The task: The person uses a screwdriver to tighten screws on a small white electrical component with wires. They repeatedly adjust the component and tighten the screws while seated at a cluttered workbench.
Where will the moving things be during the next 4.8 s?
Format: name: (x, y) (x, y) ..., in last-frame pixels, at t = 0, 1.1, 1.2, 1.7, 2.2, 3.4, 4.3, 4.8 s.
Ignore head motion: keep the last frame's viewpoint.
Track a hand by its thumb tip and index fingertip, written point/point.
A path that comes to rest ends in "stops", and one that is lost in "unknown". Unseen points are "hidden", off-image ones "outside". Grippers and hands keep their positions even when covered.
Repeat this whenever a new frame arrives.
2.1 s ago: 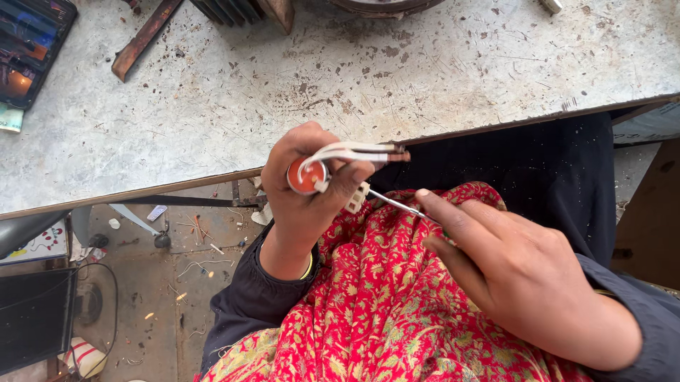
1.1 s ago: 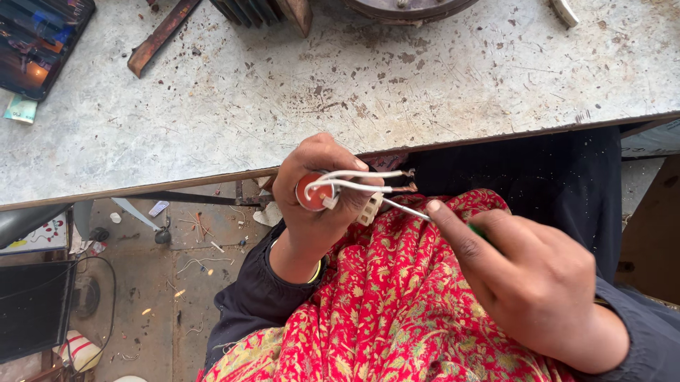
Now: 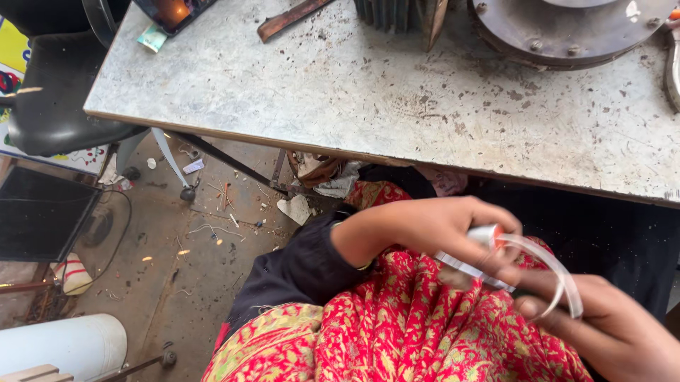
capacitor with white terminal block and wires: (478, 246) (450, 168) (451, 167) (459, 174) (465, 192) (542, 230) (477, 189) (480, 172)
small green-handled screwdriver: (505, 286) (507, 236) (511, 232) (504, 231) (520, 262) (597, 242) (540, 251) (531, 245)
left hand: (505, 268)/(508, 255) (468, 148)/(468, 147) (471, 151)/(466, 149) (493, 174)/(468, 164) (504, 210)/(485, 193) (540, 242)/(568, 192) (518, 207)/(501, 193) (520, 199)/(513, 180)
right hand: (537, 314)/(511, 282) (547, 289)/(523, 225) (551, 288)/(534, 225) (523, 287)/(519, 230) (540, 291)/(519, 250) (558, 245)/(577, 216) (538, 278)/(537, 235) (538, 273)/(527, 224)

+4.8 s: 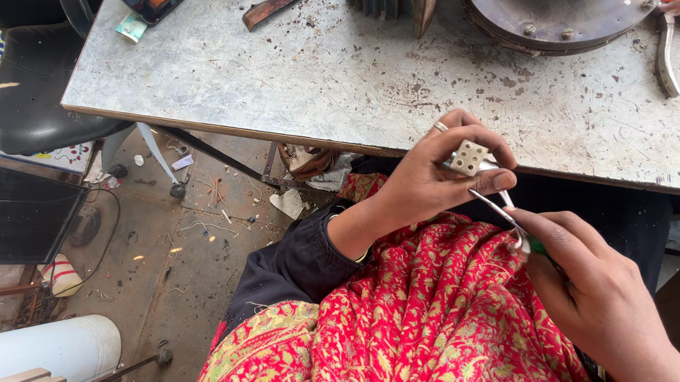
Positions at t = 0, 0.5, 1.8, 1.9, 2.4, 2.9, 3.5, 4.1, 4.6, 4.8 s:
capacitor with white terminal block and wires: (472, 160) (451, 181) (460, 186) (460, 189) (487, 169) (472, 163) (488, 166) (477, 164) (459, 143) (464, 150)
small green-handled screwdriver: (523, 233) (508, 258) (499, 216) (497, 219) (552, 216) (557, 217) (557, 224) (561, 226) (561, 205) (577, 199)
left hand: (513, 187)/(505, 168) (500, 178)/(500, 159) (462, 169)/(485, 154) (464, 169)/(484, 153) (483, 171)/(505, 140) (485, 181)/(509, 156) (494, 183)/(504, 165) (470, 167)/(486, 139) (459, 138)/(461, 110) (457, 151)/(462, 117)
right hand: (530, 261)/(519, 212) (517, 298)/(510, 229) (533, 257)/(511, 208) (526, 264)/(506, 209) (543, 236)/(540, 187) (553, 239)/(543, 193) (553, 241)/(549, 202) (556, 245)/(555, 203) (553, 230)/(556, 182) (565, 214)/(574, 188)

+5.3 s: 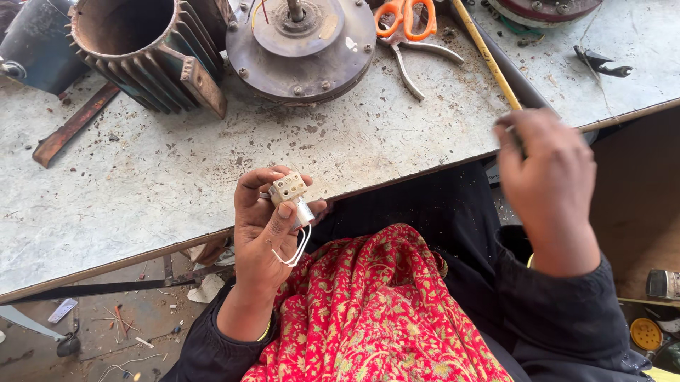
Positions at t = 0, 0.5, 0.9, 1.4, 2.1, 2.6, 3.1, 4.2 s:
capacitor with white terminal block and wires: (294, 198) (285, 197) (244, 187) (158, 184) (140, 181) (118, 183) (102, 185) (215, 271)
small green-handled screwdriver: (514, 134) (536, 123) (502, 156) (493, 280) (485, 289) (478, 249) (427, 278) (469, 272)
long yellow-shafted screwdriver with green handle: (499, 76) (499, 76) (436, 104) (334, 234) (327, 252) (332, 242) (298, 260) hidden
left hand: (288, 205)/(276, 177) (274, 200)/(269, 169) (225, 192)/(226, 161) (137, 195)/(126, 162) (136, 197)/(109, 166) (115, 198)/(83, 169) (105, 204)/(80, 176) (287, 299)/(240, 275)
right hand: (500, 130)/(505, 127) (527, 127)/(546, 114) (476, 157)/(476, 150) (442, 288)/(414, 241) (438, 299)/(405, 254) (431, 275)/(409, 249) (387, 298)/(365, 271) (474, 296)/(440, 264)

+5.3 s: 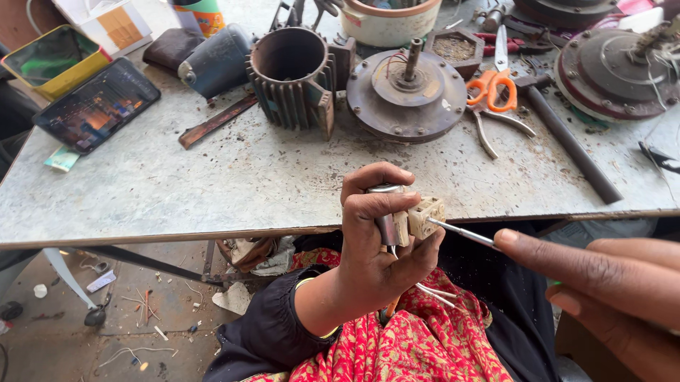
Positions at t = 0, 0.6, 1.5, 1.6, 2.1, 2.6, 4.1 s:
capacitor with white terminal block and wires: (406, 216) (426, 215) (406, 220) (407, 220) (388, 204) (392, 171) (283, 184)
small green-handled screwdriver: (499, 246) (568, 265) (493, 258) (490, 256) (472, 235) (497, 207) (473, 256)
long yellow-shafted screwdriver with green handle: (392, 302) (419, 304) (415, 299) (416, 299) (405, 283) (365, 300) (314, 283)
left hand: (438, 231)/(407, 197) (449, 228)/(426, 194) (432, 233)/(405, 201) (435, 233)/(408, 199) (423, 244)/(384, 182) (383, 199)/(402, 150) (282, 210)/(300, 158)
right hand: (569, 299)/(524, 245) (591, 339)/(506, 237) (571, 322)/(521, 254) (563, 323)/(513, 254) (565, 304)/(529, 241) (483, 255)/(447, 207) (462, 274)/(439, 223)

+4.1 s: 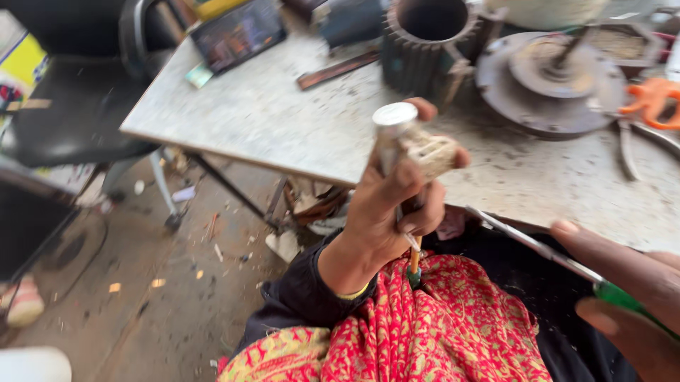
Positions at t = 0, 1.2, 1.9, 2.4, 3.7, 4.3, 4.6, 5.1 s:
capacitor with white terminal block and wires: (410, 143) (379, 164) (393, 172) (391, 172) (399, 176) (400, 172) (397, 177) (391, 175)
small green-handled screwdriver: (595, 280) (464, 236) (471, 234) (448, 230) (500, 240) (544, 253) (515, 243) (480, 246)
long yellow-shafted screwdriver with green handle: (414, 250) (401, 250) (421, 250) (425, 255) (425, 260) (412, 256) (412, 260) (417, 259)
left hand: (409, 168)/(430, 122) (362, 163)/(397, 162) (386, 178)/(416, 174) (376, 175)/(411, 170) (398, 188)/(426, 178) (411, 180)/(427, 173) (397, 186)/(424, 177) (377, 179)/(412, 178)
right hand: (572, 296)/(562, 233) (515, 297)/(488, 231) (524, 290)/(495, 223) (520, 314)/(474, 223) (538, 297)/(511, 238) (555, 284)/(516, 227) (526, 295)/(511, 231) (534, 303)/(505, 240)

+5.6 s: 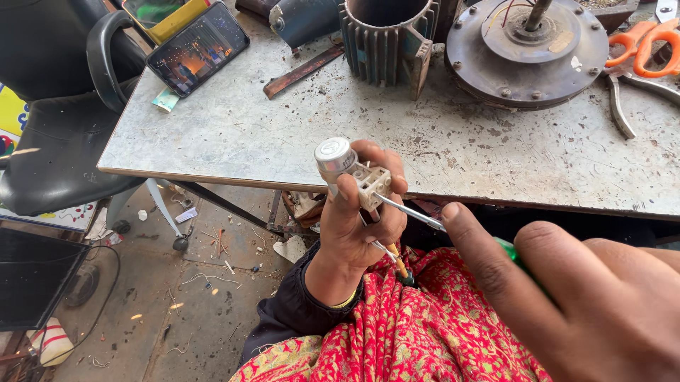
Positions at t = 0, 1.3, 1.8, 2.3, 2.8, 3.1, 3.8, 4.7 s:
capacitor with white terminal block and wires: (352, 173) (358, 172) (360, 174) (366, 174) (362, 187) (350, 156) (324, 164) (305, 160)
small green-handled screwdriver: (478, 239) (475, 228) (442, 221) (499, 221) (538, 235) (448, 236) (454, 244) (640, 156)
long yellow-shafted screwdriver with green handle: (394, 254) (404, 255) (406, 257) (401, 260) (371, 273) (377, 248) (387, 238) (379, 230)
left hand: (337, 181)/(375, 155) (348, 179)/(384, 166) (352, 186)/(386, 167) (354, 180)/(390, 170) (336, 180)/(377, 161) (333, 164)/(363, 140) (305, 179)/(330, 130) (285, 166)/(308, 151)
right hand: (507, 327)/(473, 225) (527, 267)/(469, 193) (490, 289)/(465, 213) (537, 262)/(468, 196) (543, 268)/(532, 210) (437, 246)/(438, 230) (444, 261)/(451, 236) (616, 180)/(633, 151)

